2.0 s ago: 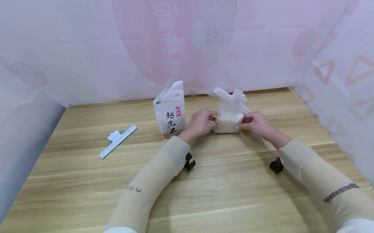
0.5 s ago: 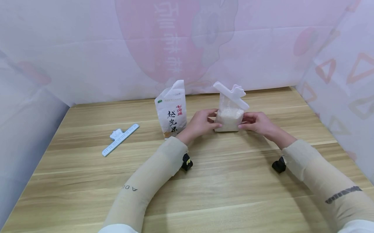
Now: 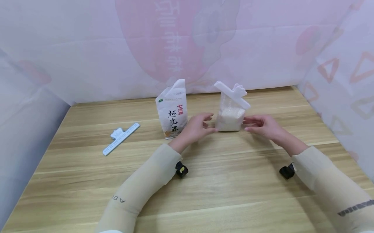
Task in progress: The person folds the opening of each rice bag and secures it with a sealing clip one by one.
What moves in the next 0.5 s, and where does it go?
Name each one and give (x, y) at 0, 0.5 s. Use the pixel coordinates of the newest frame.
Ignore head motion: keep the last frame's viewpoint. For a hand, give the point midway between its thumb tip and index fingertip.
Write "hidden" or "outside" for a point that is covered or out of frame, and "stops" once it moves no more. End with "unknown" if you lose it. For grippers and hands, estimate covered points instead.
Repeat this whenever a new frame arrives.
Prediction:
left hand: (210, 121) (200, 132)

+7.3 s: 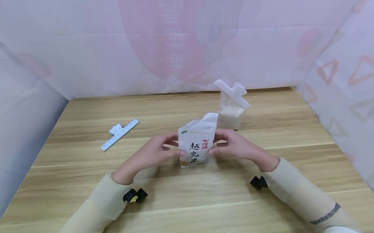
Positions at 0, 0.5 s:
left hand: (181, 144) (178, 122)
right hand: (202, 145) (199, 121)

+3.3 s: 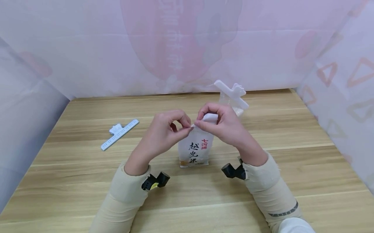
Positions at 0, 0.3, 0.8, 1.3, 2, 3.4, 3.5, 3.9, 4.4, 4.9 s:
left hand: (185, 129) (186, 130) (186, 130) (189, 130) (190, 130) (185, 136) (185, 136) (185, 136) (182, 137) (182, 137)
right hand: (193, 122) (193, 123) (194, 125) (195, 127) (193, 129) (193, 127) (193, 128) (188, 132) (189, 131) (191, 129)

